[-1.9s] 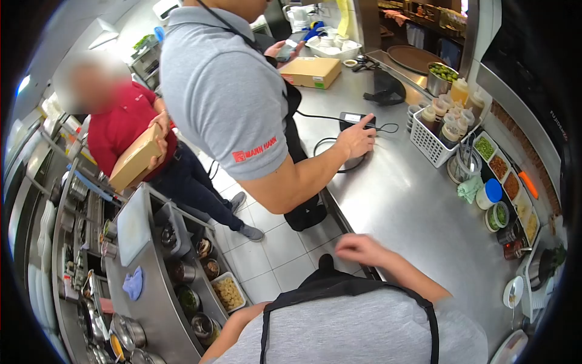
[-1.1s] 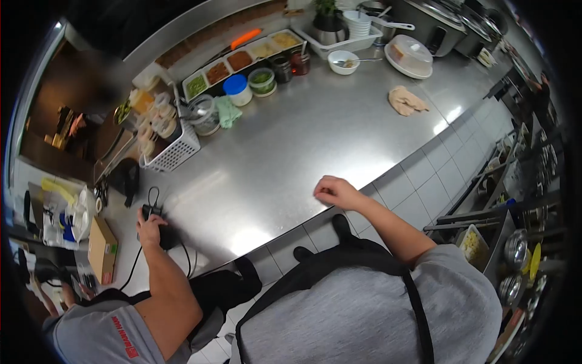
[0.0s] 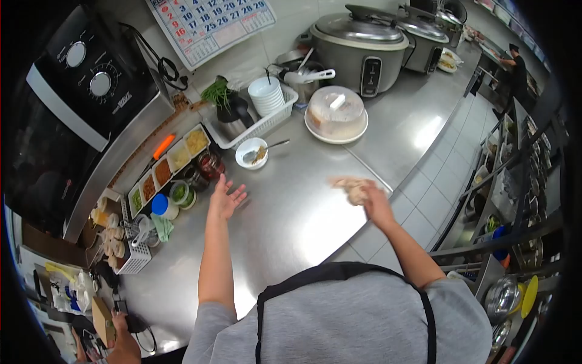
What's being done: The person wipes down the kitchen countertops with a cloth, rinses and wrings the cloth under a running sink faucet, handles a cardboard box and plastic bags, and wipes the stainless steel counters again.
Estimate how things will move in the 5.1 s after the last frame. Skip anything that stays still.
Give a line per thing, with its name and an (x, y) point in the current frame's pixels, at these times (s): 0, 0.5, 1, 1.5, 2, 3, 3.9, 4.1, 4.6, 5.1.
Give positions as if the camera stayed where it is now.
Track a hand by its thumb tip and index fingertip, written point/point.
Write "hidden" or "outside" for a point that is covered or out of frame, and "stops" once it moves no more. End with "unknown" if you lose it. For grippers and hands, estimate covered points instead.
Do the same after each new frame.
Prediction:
beige cloth: (353, 189) (375, 147) (389, 125) stops
small white bowl with food scraps: (252, 154) (273, 139) (281, 132) stops
small round metal dish: (291, 58) (291, 58) (291, 58) (291, 58) (295, 45) (305, 74) stops
white plastic rice paddle: (309, 76) (309, 76) (309, 76) (309, 76) (309, 76) (309, 76) (303, 48) (300, 56) (292, 55) (291, 58)
left hand: (222, 174)/(226, 176) (261, 142)/(263, 145) (264, 155)/(256, 155) (296, 247)/(284, 249) (296, 247)/(283, 248) (298, 247)/(291, 247) stops
right hand: (365, 202)/(361, 189) (380, 159)/(384, 147) (391, 110)/(390, 107) (296, 57)/(284, 51) (296, 33)/(288, 30) (306, 68)/(304, 66) (297, 40)/(296, 36) (292, 51)/(291, 47) (287, 54)/(288, 51) (295, 58)/(295, 55)

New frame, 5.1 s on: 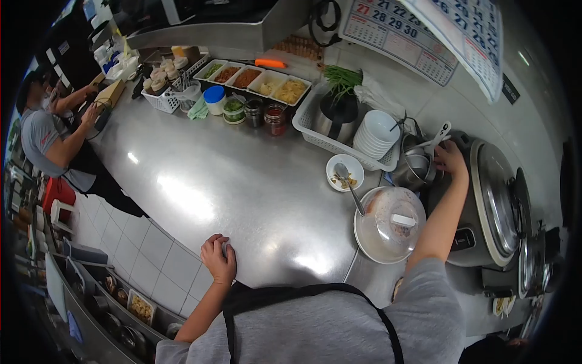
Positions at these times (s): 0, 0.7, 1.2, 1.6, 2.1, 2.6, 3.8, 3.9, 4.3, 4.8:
paper-wrapped bunch of green onions: (366, 92) (385, 84) (310, 72) (227, 197) (227, 190) (212, 180) (344, 127) (373, 111) (370, 91) (376, 104)
right hand: (436, 144)/(439, 141) (389, 98)/(392, 74) (354, 117)/(355, 79) (236, 199)/(245, 173) (269, 238)/(291, 216) (272, 236)/(283, 227) (338, 212)/(368, 195) (372, 187)/(400, 170) (387, 133)/(402, 112) (345, 297)/(365, 299)

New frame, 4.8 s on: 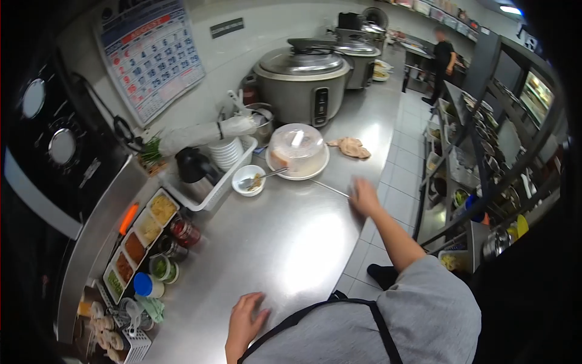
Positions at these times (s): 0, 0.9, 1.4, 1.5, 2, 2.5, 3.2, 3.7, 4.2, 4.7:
beige cloth: (352, 147) (357, 144) (362, 120) (368, 114) (387, 97) (384, 90) (387, 87) (403, 76) (387, 84) (396, 79)
left hand: (267, 310)/(260, 295) (359, 154)/(343, 145) (369, 123)/(357, 113) (375, 120)/(364, 110) (386, 92)/(382, 88) (387, 94)/(381, 88) (392, 87)/(387, 85) (400, 77)/(395, 75) (393, 86)/(386, 82) (388, 85)/(382, 82)
right hand: (350, 190)/(353, 174) (414, 228)/(413, 226) (418, 197)/(416, 198) (424, 185)/(422, 185) (433, 158)/(431, 160) (428, 133)/(428, 134) (428, 124)/(427, 126) (410, 83)/(407, 82) (386, 89)/(380, 85) (392, 82)/(392, 79)

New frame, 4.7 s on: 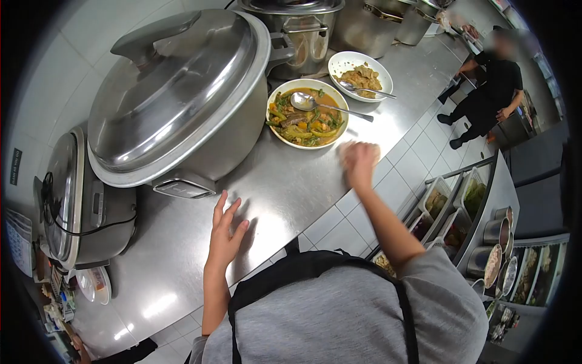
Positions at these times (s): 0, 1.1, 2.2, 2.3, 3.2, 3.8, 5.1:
beige cloth: (357, 155) (332, 190) (433, 74) (405, 79) (444, 61) (443, 67) (402, 53)
left hand: (248, 222)/(241, 201) (305, 164)/(302, 149) (441, 78)/(438, 69) (439, 70)/(435, 62) (448, 84)/(444, 77) (437, 105)/(433, 97) (414, 101)/(406, 94)
right hand: (347, 155)/(352, 146) (339, 205)/(323, 203) (429, 81)/(427, 69) (410, 88)/(407, 74) (443, 66)/(442, 58) (441, 70)/(440, 66) (405, 59)/(399, 54)

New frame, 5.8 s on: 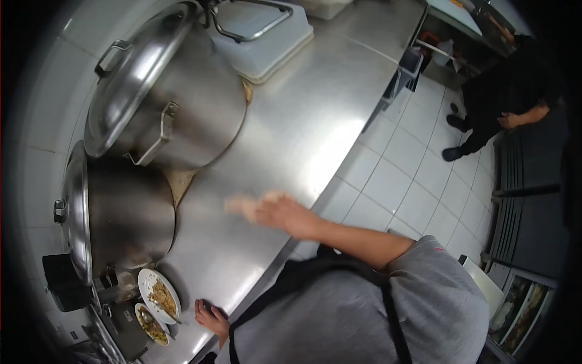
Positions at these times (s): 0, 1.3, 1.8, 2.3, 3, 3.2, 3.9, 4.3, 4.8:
beige cloth: (255, 206) (375, 63) (187, 273) (244, 252) (294, 182) (348, 227) (486, 279) (500, 287) (513, 188)
left hand: (213, 303)/(201, 298) (217, 298)/(202, 290) (210, 309)/(197, 301) (214, 316)/(200, 307) (247, 279)/(231, 269) (303, 233)/(296, 218) (458, 161)/(463, 155) (517, 150)/(518, 152) (511, 106)/(511, 106)
right hand: (271, 193)/(267, 189) (377, 77)/(365, 67) (207, 283)/(196, 283) (263, 258)/(249, 250) (305, 187)/(301, 179) (367, 227)/(360, 220) (479, 272)/(486, 266) (496, 277)/(500, 275) (517, 190)/(515, 189)

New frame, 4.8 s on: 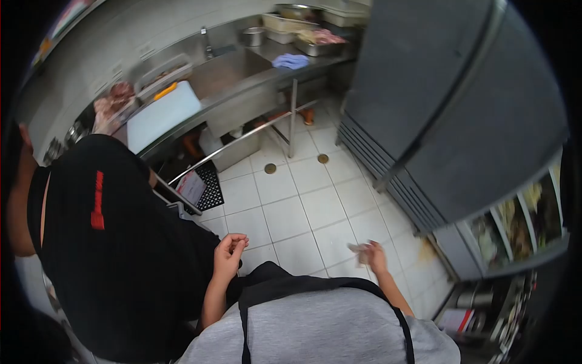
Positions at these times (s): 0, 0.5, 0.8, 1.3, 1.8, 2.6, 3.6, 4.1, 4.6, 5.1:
beige cloth: (361, 253) (224, 123) (247, 52) (221, 60) (211, 50) (216, 67) (225, 78) (227, 77) (227, 83) (220, 71)
left hand: (243, 241)/(245, 239) (192, 155)/(191, 152) (196, 136)/(195, 136) (220, 107)/(217, 109) (205, 62)/(202, 63) (210, 33)/(208, 35) (212, 75)/(214, 78) (218, 73)/(224, 74) (222, 83)/(221, 86) (212, 69)/(217, 72)
right hand: (369, 249)/(368, 245) (230, 98)/(228, 101) (251, 35)/(248, 36) (224, 48)/(223, 46) (206, 54)/(200, 54) (214, 56)/(212, 59) (228, 70)/(228, 73) (212, 68)/(216, 71) (219, 74)/(224, 78) (224, 67)/(224, 70)

